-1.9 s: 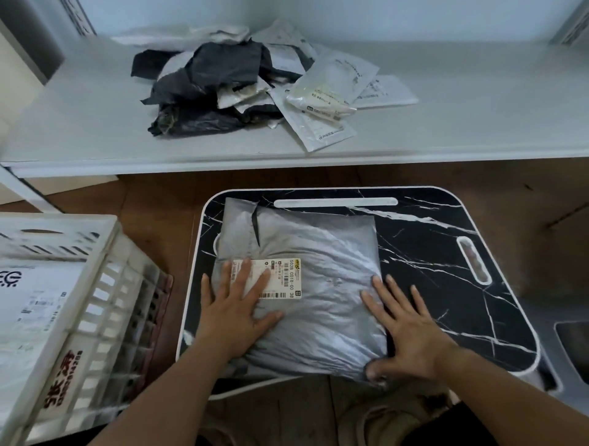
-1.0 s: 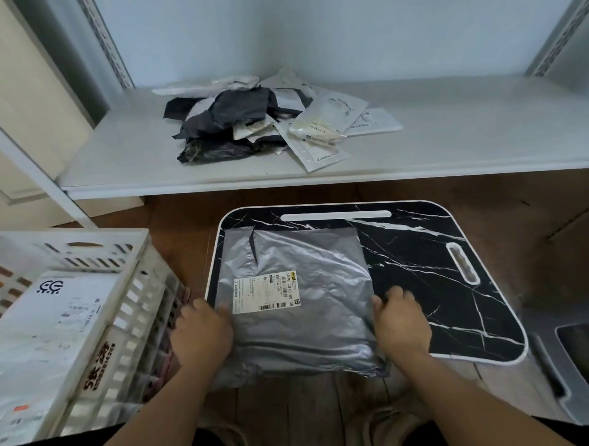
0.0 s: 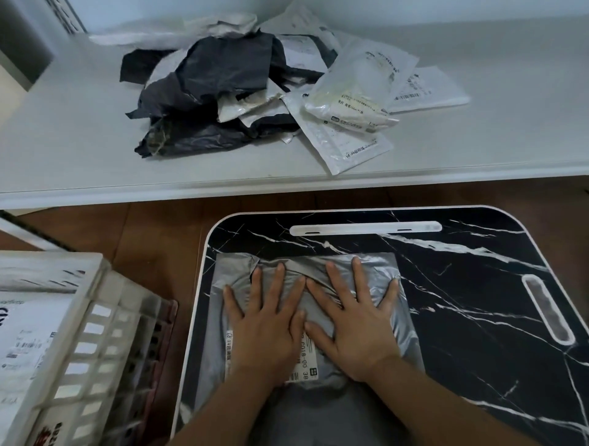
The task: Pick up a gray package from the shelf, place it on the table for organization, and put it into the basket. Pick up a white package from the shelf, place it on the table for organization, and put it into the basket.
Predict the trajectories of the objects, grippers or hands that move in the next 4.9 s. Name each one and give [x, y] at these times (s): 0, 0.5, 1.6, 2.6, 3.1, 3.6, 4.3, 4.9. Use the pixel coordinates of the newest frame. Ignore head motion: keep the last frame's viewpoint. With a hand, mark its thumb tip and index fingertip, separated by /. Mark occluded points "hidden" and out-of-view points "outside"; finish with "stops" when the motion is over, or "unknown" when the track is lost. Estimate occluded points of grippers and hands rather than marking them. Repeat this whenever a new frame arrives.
large gray plastic mailer: [313, 359] [315, 376] outside outside outside stops
long white padded mailer: [361, 85] [361, 85] [361, 85] [361, 85] [361, 85] [361, 85] [383, 271] [348, 351]
left hand: [299, 309]/[298, 277] [261, 306]/[228, 267] outside outside [198, 225]/[187, 184] [311, 172]/[304, 163] [321, 301]/[316, 275] [313, 352]/[305, 321]
right hand: [306, 320]/[311, 283] [374, 312]/[410, 280] outside outside/[27, 352] [286, 208]/[309, 201] [373, 158]/[364, 131] [446, 273]/[459, 245] [328, 352]/[324, 336]

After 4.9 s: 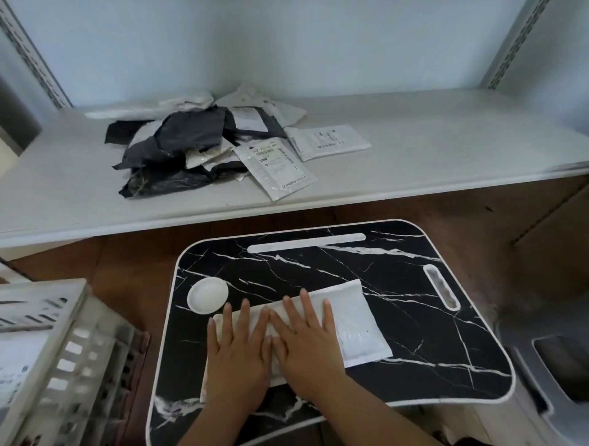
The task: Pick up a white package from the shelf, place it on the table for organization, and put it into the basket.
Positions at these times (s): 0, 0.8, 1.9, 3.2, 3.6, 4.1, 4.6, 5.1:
long white padded mailer: [299, 338] [302, 342] [297, 342] [294, 348] [125, 288] outside [19, 367] [5, 364]
left hand: [266, 333]/[261, 316] [284, 346]/[277, 314] [288, 340]/[278, 314] [216, 324]/[208, 332] outside outside [28, 338]/[4, 323] [64, 369]/[43, 329]
right hand: [277, 330]/[277, 326] [289, 334]/[289, 312] [315, 335]/[323, 295] [336, 337]/[362, 324] [177, 272]/[191, 261] outside [7, 388]/[30, 361] outside/[21, 359]

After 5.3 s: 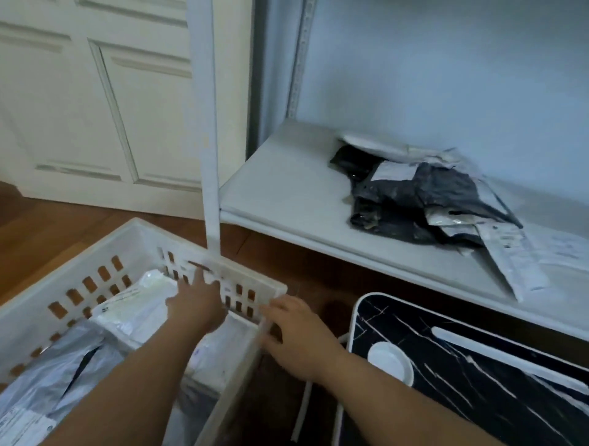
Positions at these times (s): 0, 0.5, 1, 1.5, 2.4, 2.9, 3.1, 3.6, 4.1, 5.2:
small white labeled packet: [512, 257] [512, 257] [512, 259] outside outside outside outside outside [414, 374] [224, 349]
left hand: [226, 305]/[218, 280] [411, 248]/[398, 241] [559, 303]/[536, 293] outside outside/[481, 430] outside/[459, 419] outside/[451, 423] outside/[428, 434] [431, 374]/[407, 376] [208, 372]/[220, 326]
right hand: [261, 328]/[257, 298] [542, 336]/[535, 312] [575, 389]/[563, 371] outside/[580, 428] outside outside/[491, 443] outside/[513, 439] outside [459, 414]/[458, 428] [218, 388]/[247, 312]

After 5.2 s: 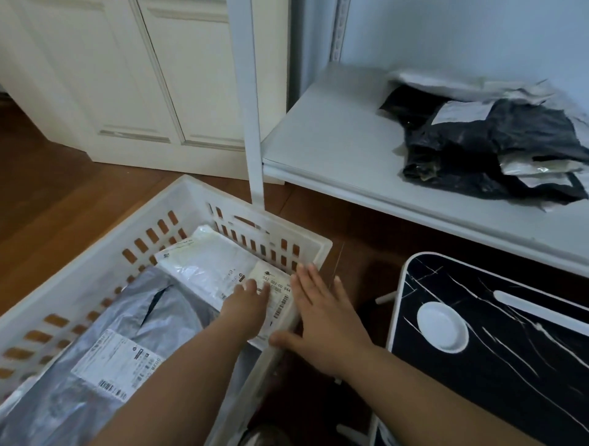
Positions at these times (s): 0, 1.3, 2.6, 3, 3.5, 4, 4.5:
small white bubble mailer: outside outside [580, 375] [526, 423] [503, 400] stops
left hand: [258, 317]/[268, 278] outside [558, 358]/[532, 321] [534, 392]/[510, 343] [527, 397]/[505, 356] [522, 393]/[504, 347] [523, 389]/[504, 344]
right hand: [268, 330]/[293, 264] outside outside outside [553, 399]/[532, 365] [541, 394]/[528, 359] [531, 371]/[513, 340]

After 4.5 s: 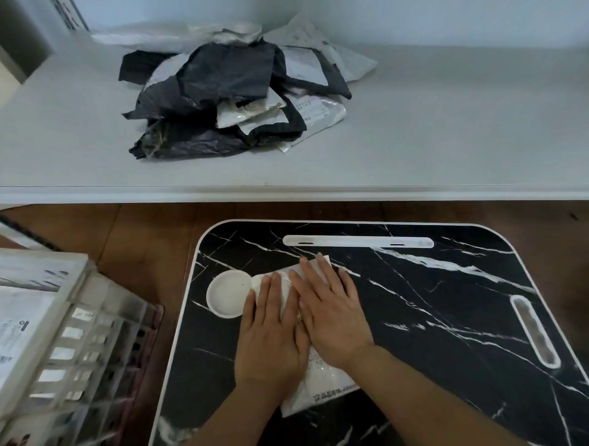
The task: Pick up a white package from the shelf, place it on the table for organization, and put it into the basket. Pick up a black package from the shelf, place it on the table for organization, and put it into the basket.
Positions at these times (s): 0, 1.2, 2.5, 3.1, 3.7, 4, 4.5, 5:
small white bubble mailer: [304, 333] [307, 333] outside [2, 380] [1, 383] outside stops
black mailer with white label: [202, 80] [202, 80] [202, 80] [202, 80] [202, 80] [202, 80] [205, 73] [298, 59]
left hand: [300, 320]/[289, 285] [302, 368]/[284, 327] outside [6, 369]/outside [17, 332]/[16, 308] [38, 251]/[32, 263] [248, 118]/[250, 90] outside
right hand: [303, 301]/[299, 277] [325, 357]/[339, 311] outside/[32, 315] outside/[3, 320] outside/[19, 313] [153, 289]/[185, 240] [323, 218]/[326, 179] [405, 170]/[380, 187]

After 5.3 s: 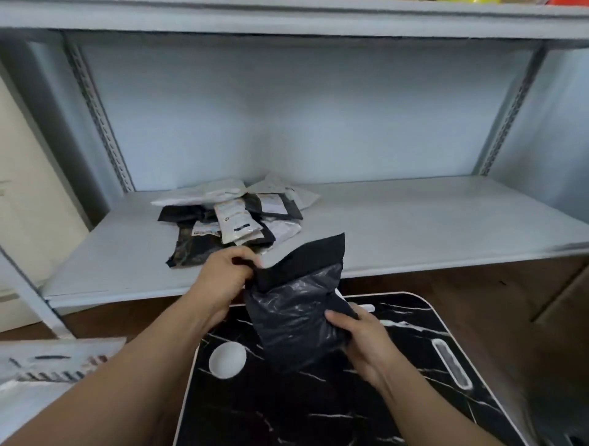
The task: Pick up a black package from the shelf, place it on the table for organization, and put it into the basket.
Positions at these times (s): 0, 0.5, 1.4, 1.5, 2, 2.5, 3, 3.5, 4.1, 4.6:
black mailer with white label: [296, 303] [286, 431] [296, 404] [300, 400] [293, 404] [290, 409] [288, 413] [291, 415] [291, 407] [292, 409]
left hand: [247, 279]/[263, 271] [237, 389]/[232, 372] [257, 379]/[243, 382] [253, 372]/[242, 370] [260, 369]/[246, 350] [295, 390]/[287, 365] [294, 388]/[288, 363] [293, 392]/[288, 363] [289, 391]/[284, 361] [291, 385]/[277, 344]
right hand: [321, 315]/[322, 308] [324, 397]/[326, 380] [338, 376]/[333, 387] [346, 369]/[342, 380] [326, 358]/[333, 343] [300, 385]/[306, 359] [300, 384]/[302, 358] [308, 398]/[323, 365] [310, 413]/[333, 358] [306, 391]/[331, 394]

